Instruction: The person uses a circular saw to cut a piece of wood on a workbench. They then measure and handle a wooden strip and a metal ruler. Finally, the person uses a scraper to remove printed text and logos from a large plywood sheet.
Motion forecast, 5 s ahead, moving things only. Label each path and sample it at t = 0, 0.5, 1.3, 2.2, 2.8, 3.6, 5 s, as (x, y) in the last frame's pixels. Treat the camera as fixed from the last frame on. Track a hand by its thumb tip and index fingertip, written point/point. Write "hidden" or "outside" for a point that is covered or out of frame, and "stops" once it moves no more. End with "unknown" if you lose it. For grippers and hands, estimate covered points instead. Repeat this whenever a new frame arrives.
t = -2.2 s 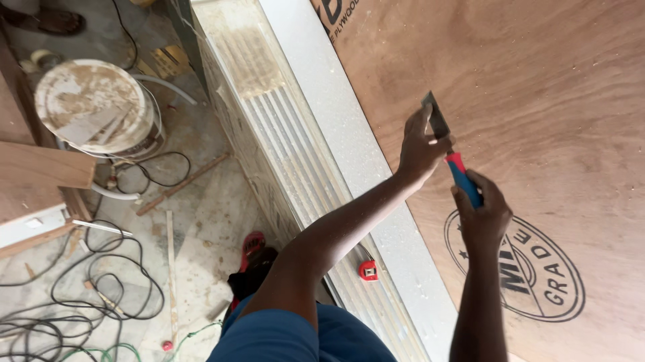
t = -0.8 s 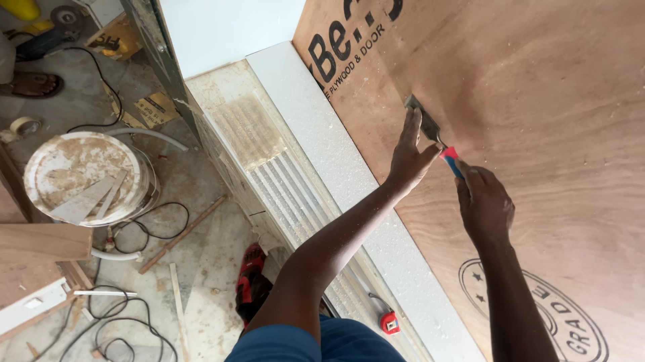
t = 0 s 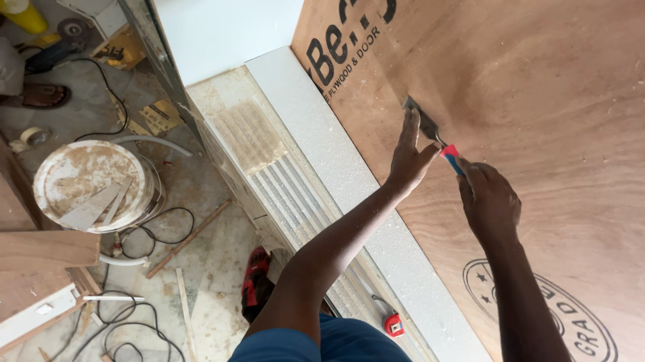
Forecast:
wide chisel with blue and red handle: (444, 148) (445, 142) (413, 118) (412, 123) (405, 119) (391, 104) (367, 107)
left hand: (439, 143)/(413, 108) (438, 139)/(410, 105) (409, 112)/(382, 82) (411, 117)/(384, 87) (417, 123)/(386, 94) (405, 109)/(376, 86) (375, 106)/(360, 87)
right hand: (459, 178)/(461, 161) (461, 174)/(461, 156) (425, 148)/(427, 131) (424, 152)/(426, 138) (416, 146)/(420, 133) (404, 130)/(409, 113) (379, 131)/(384, 115)

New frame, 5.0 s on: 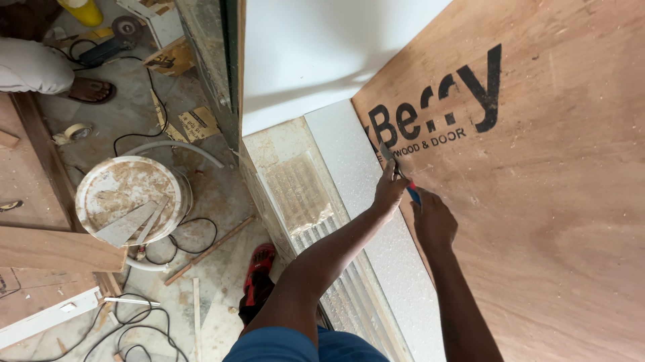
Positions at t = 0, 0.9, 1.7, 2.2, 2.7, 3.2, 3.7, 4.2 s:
wide chisel with blue and red handle: (403, 177) (431, 154) (468, 169) (474, 131) (488, 124) (503, 138) (506, 152) (508, 166)
left hand: (411, 178)/(397, 154) (436, 169)/(419, 129) (474, 196)/(467, 148) (485, 154)/(476, 106) (498, 152)/(494, 99) (502, 181)/(507, 126) (522, 177)/(522, 142) (525, 175)/(533, 124)
right hand: (413, 204)/(420, 190) (430, 191)/(445, 175) (460, 205)/(476, 192) (461, 170)/(478, 158) (461, 168)/(475, 158) (475, 182)/(482, 170) (487, 177)/(481, 176) (485, 188)/(476, 185)

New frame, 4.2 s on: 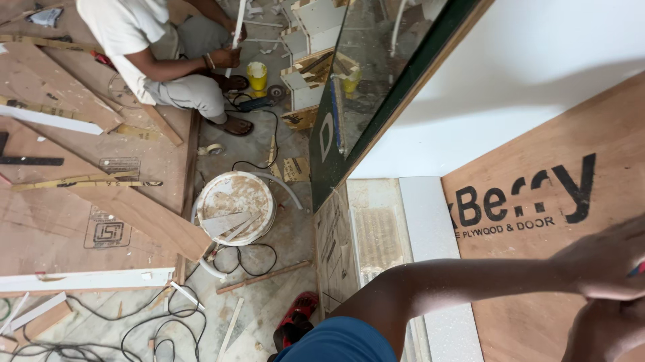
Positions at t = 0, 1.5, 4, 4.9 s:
wide chisel with blue and red handle: (639, 268) outside hidden outside
right hand: (609, 285)/(598, 282) (629, 287)/outside unknown

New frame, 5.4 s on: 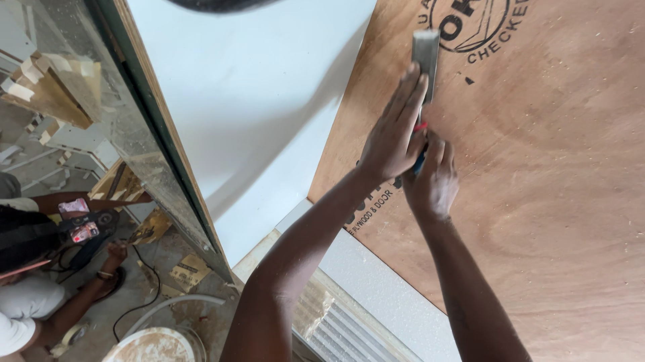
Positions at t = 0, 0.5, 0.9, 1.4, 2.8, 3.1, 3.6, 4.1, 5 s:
wide chisel with blue and red handle: (422, 109) (412, 113) (415, 116) (415, 122) outside outside outside outside outside
left hand: (420, 129)/(422, 75) (425, 123)/(393, 79) (426, 124)/(389, 83) (425, 133)/(391, 86) outside outside outside outside outside
right hand: (400, 153)/(428, 131) (426, 155)/(435, 132) (430, 160)/(434, 129) (429, 163)/(434, 139) outside outside outside outside outside

